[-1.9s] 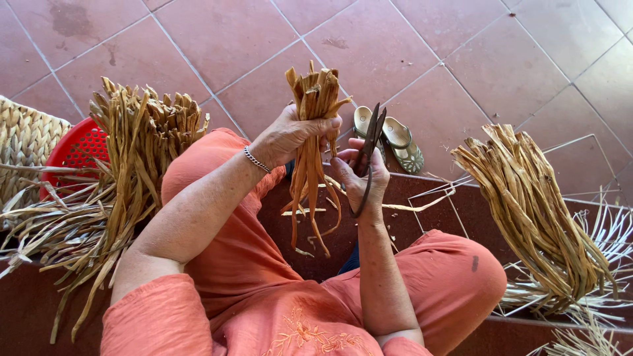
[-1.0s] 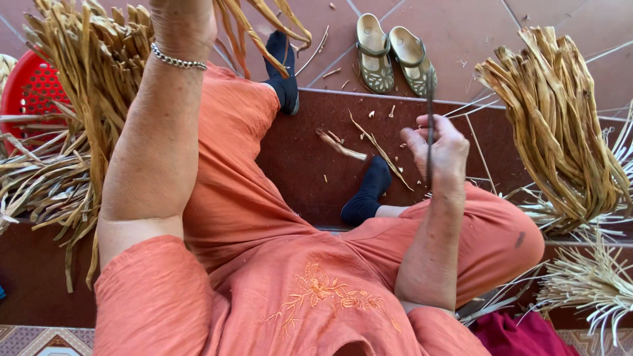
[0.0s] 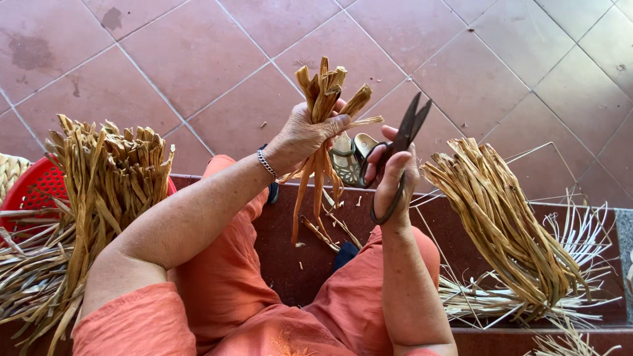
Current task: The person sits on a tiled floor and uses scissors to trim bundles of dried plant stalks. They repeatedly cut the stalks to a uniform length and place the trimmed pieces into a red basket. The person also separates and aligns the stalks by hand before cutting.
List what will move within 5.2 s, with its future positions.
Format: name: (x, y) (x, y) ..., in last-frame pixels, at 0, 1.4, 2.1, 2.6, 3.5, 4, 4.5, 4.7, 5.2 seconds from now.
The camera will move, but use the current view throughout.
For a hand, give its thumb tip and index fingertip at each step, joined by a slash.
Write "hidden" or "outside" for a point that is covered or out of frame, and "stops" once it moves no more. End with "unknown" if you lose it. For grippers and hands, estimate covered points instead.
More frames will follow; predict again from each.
dark metal scissors: (398, 148) (370, 137) (400, 140) (386, 146) (360, 138) (365, 139) (389, 140) (379, 149) (394, 149)
small bundle of dried stalks: (319, 143) (319, 147) (318, 156) (329, 164) (320, 132) (328, 139) (324, 147) (322, 144) (328, 155)
left hand: (346, 118)/(346, 113) (350, 124)/(351, 132) (349, 130)/(347, 137) (364, 162)/(372, 130) (346, 124)/(352, 120) (352, 125)/(359, 124) (347, 126)/(351, 129) (348, 121)/(350, 115) (355, 152)/(361, 143)
right hand: (400, 154)/(381, 133) (373, 147)/(357, 149) (415, 135)/(381, 137) (362, 143)/(366, 140) (361, 148)/(351, 136) (365, 148)/(351, 146) (398, 146)/(369, 141) (381, 157)/(367, 137) (368, 145)/(378, 136)

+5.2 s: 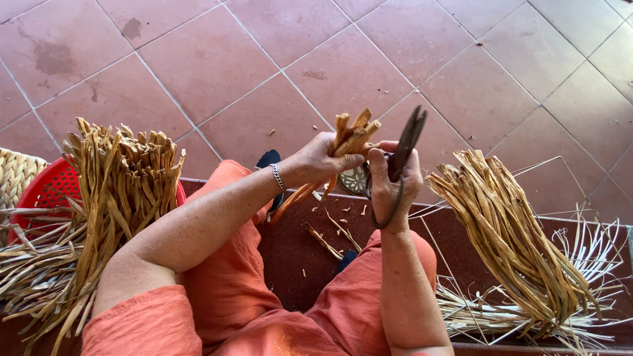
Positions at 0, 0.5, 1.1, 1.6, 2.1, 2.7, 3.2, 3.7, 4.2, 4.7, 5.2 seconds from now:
dark metal scissors: (400, 158) (412, 159) (376, 147) (376, 147) (406, 151) (401, 155) (371, 148) (372, 151) (366, 153) (372, 150) (386, 159)
left hand: (361, 160)/(367, 152) (365, 160)/(371, 146) (354, 130)/(357, 135) (357, 133)/(361, 138) (361, 141)/(362, 139) (365, 157)/(368, 149) (353, 132)/(361, 130) (357, 136)/(367, 131) (355, 129)/(362, 124) (359, 141)/(366, 136) (365, 159)/(370, 139)
right hand: (374, 154)/(384, 146) (390, 150)/(392, 151) (376, 152)/(364, 143) (377, 156)/(360, 156) (392, 151)/(384, 147) (378, 154)/(378, 149) (374, 153)/(358, 147) (372, 159)/(360, 151) (369, 160)/(357, 153) (376, 158)/(361, 161) (356, 158)/(367, 147)

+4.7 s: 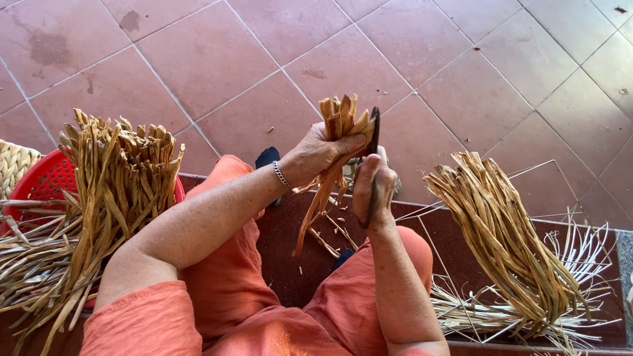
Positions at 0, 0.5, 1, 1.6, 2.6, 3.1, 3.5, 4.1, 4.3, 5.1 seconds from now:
dark metal scissors: (373, 148) (386, 157) (403, 154) (397, 145) (378, 152) (381, 152) (375, 151) (376, 148) (379, 147) (400, 161)
left hand: (360, 139)/(367, 135) (365, 157)/(371, 138) (366, 149)/(371, 140) (363, 143)/(364, 122) (354, 155)/(364, 131) (349, 127)/(366, 124) (353, 121)/(361, 113) (357, 128)/(368, 123) (356, 128)/(369, 122) (358, 160)/(371, 131)
right hand: (377, 157)/(361, 159) (357, 156)/(368, 145) (381, 149)/(378, 140) (391, 147)/(380, 137) (371, 156)/(373, 147) (377, 157)/(370, 148) (375, 157)/(366, 142) (376, 156)/(368, 153) (385, 154)/(366, 154) (378, 155)/(383, 143)

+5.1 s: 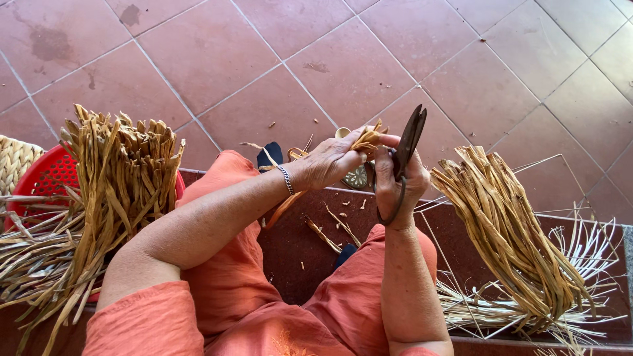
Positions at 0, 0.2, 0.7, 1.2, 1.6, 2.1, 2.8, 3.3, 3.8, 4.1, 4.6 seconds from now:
dark metal scissors: (403, 155) (401, 156) (411, 154) (419, 150) (396, 161) (375, 154) (378, 169) (405, 175) (411, 168) (379, 167) (394, 164)
small bundle of dried stalks: (341, 156) (342, 157) (344, 158) (340, 147) (321, 124) (353, 154) (311, 119) (290, 118) (291, 119) (367, 194) (349, 180)
left hand: (360, 154)/(374, 125) (362, 161)/(378, 134) (364, 144)/(369, 140) (363, 141)/(372, 129) (347, 83)/(348, 87) (365, 79)/(365, 99) (255, 29)/(254, 48) (204, 31)/(206, 44) (214, 39)/(161, 13) (341, 184)/(364, 131) (371, 183)/(379, 167)
right hand: (380, 149)/(386, 137) (378, 149)/(383, 143) (390, 147)/(393, 142) (397, 147)/(407, 130) (372, 161)/(381, 156) (343, 177)/(358, 141) (358, 189)/(364, 164) (387, 182)/(386, 174) (388, 168)/(389, 162) (366, 171)/(366, 165) (372, 169)/(375, 162)

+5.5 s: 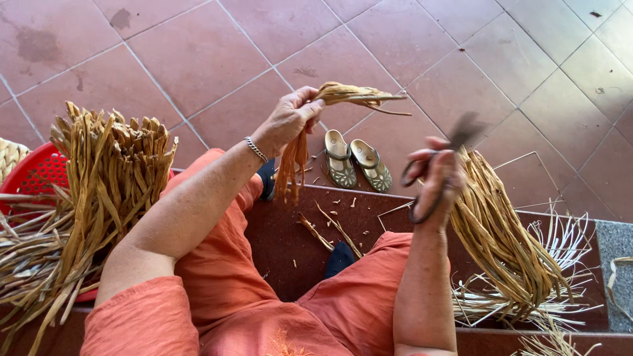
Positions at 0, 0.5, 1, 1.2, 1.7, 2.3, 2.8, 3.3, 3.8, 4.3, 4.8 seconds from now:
dark metal scissors: (445, 158) (393, 141) (389, 142) (389, 142) (393, 140) (385, 145) (395, 145) (392, 145) (378, 149) (381, 145) (384, 145)
small bundle of dried stalks: (312, 111) (315, 108) (317, 109) (317, 109) (318, 107) (312, 106) (318, 108) (320, 112) (305, 96) (315, 111) (312, 105)
left hand: (322, 103)/(327, 103) (322, 112)/(326, 107) (321, 115)/(327, 107) (319, 115)/(325, 106) (322, 113)/(329, 106) (317, 112)/(324, 105) (325, 116)/(332, 111) (322, 118)/(330, 113) (304, 105)/(311, 95) (310, 119)/(317, 106) (307, 114)/(317, 103)
right hand: (448, 155)/(432, 145) (390, 144)/(377, 140) (390, 145)/(372, 146) (392, 145)/(374, 150) (396, 145)/(372, 157) (388, 151)/(371, 157) (405, 149)/(374, 145) (407, 153)/(375, 155) (387, 153)/(360, 153) (383, 148)/(365, 142) (376, 145)/(373, 144)

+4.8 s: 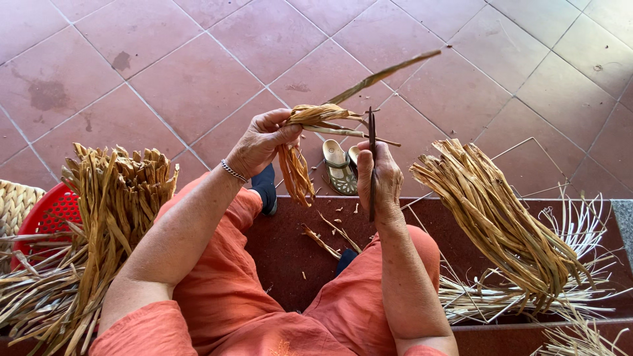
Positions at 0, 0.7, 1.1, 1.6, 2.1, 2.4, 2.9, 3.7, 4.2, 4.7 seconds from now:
dark metal scissors: (372, 148) (364, 159) (367, 156) (368, 153) (365, 159) (368, 156) (393, 154) (388, 148) (348, 151) (374, 151)
small bundle of dried stalks: (299, 119) (301, 120) (306, 125) (304, 122) (306, 125) (306, 129) (293, 108) (277, 102) (269, 95) (258, 92)
left hand: (294, 128)/(303, 117) (293, 131)/(304, 120) (299, 136)/(308, 128) (298, 134)/(308, 124) (300, 138)/(308, 126) (303, 141)/(310, 129) (287, 121)/(293, 112) (273, 109)/(277, 102) (262, 107)/(268, 100) (248, 105)/(254, 101)
right hand: (363, 150)/(363, 149) (355, 162)/(355, 144) (358, 161)/(356, 145) (363, 162)/(351, 144) (354, 161)/(355, 145) (360, 156)/(358, 149) (397, 162)/(371, 157) (401, 146)/(369, 156) (376, 141)/(331, 149) (402, 140)/(363, 148)

